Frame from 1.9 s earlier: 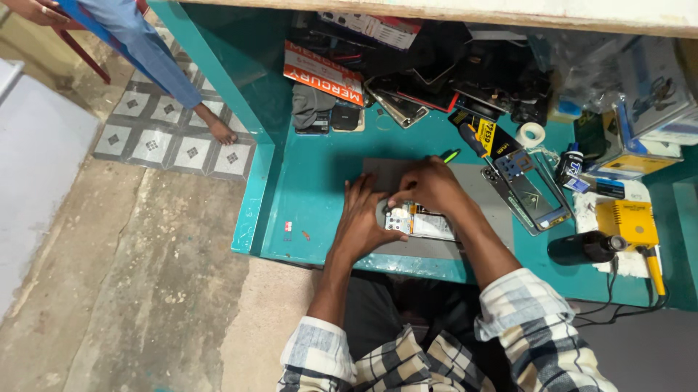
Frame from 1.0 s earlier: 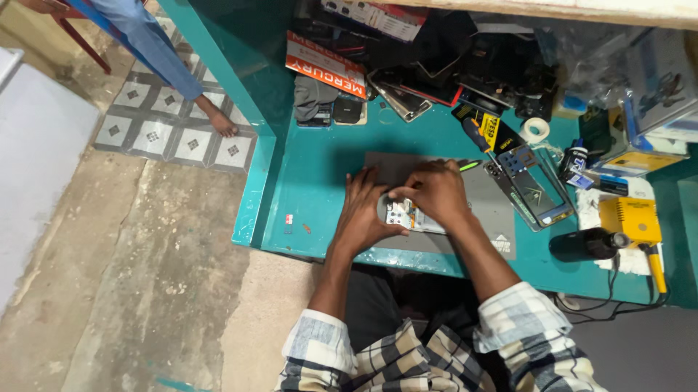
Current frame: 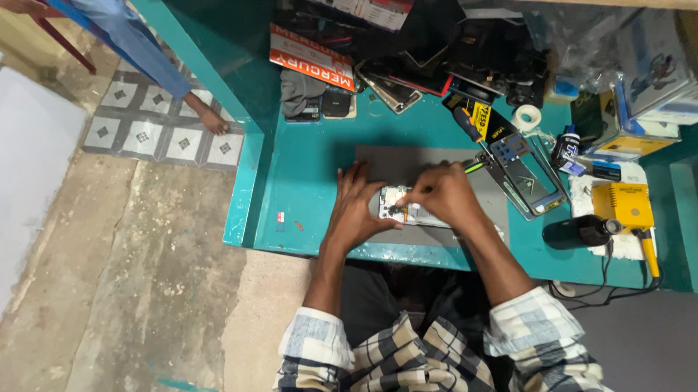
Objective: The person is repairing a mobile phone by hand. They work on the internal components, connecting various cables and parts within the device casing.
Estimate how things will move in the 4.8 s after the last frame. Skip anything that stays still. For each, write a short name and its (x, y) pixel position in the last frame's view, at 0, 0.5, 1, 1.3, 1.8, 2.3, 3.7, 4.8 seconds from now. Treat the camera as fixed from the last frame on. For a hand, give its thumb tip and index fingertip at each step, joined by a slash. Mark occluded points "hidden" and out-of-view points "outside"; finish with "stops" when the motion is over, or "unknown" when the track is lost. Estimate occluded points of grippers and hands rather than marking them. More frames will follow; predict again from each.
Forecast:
green and black tweezers: (470, 169) (478, 175) (479, 186) (504, 196) (481, 170) stops
right hand: (399, 200)/(419, 195) (406, 209)/(424, 203) (404, 221)/(425, 217) (435, 193)/(439, 191) (415, 183)/(407, 175) (410, 186)/(402, 182) (409, 185)/(406, 185) (415, 186)/(400, 185)

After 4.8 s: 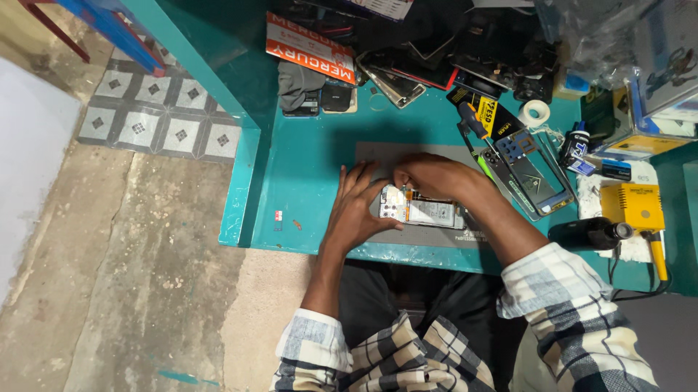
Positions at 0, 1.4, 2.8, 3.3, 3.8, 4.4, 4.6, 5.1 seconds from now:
right hand: (417, 184)/(402, 184) (412, 183)/(401, 183) (416, 184)/(402, 182) (419, 166)/(423, 166) (422, 198)/(424, 191) (431, 205)/(425, 201) (433, 204)/(430, 202) (404, 180)/(405, 176)

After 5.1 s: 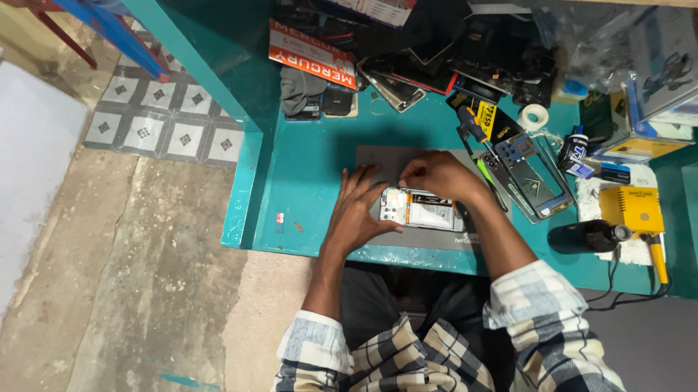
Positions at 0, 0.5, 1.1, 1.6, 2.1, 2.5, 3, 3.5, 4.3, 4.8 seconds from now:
left hand: (399, 233)/(389, 184) (399, 234)/(389, 183) (399, 235)/(389, 183) (400, 233)/(389, 183) (400, 235)/(389, 184) (400, 234)/(389, 184) (400, 234)/(389, 184) (399, 234)/(389, 184) (400, 228)/(386, 183) (397, 187)/(394, 183)

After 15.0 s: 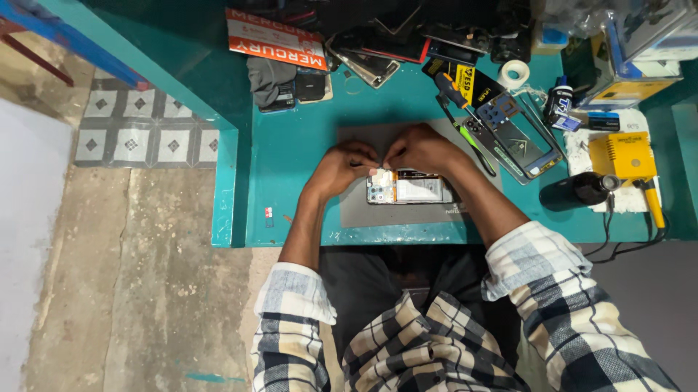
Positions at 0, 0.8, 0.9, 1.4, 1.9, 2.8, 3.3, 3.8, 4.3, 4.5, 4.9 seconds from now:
right hand: (389, 166)/(389, 161) (392, 168)/(391, 162) (393, 170)/(391, 164) (392, 168)/(391, 163) (391, 168)/(390, 161) (391, 168)/(391, 161) (390, 169)/(389, 161) (390, 169)/(389, 162) (401, 170)/(390, 167) (401, 173)/(389, 169) (405, 178)/(388, 171)

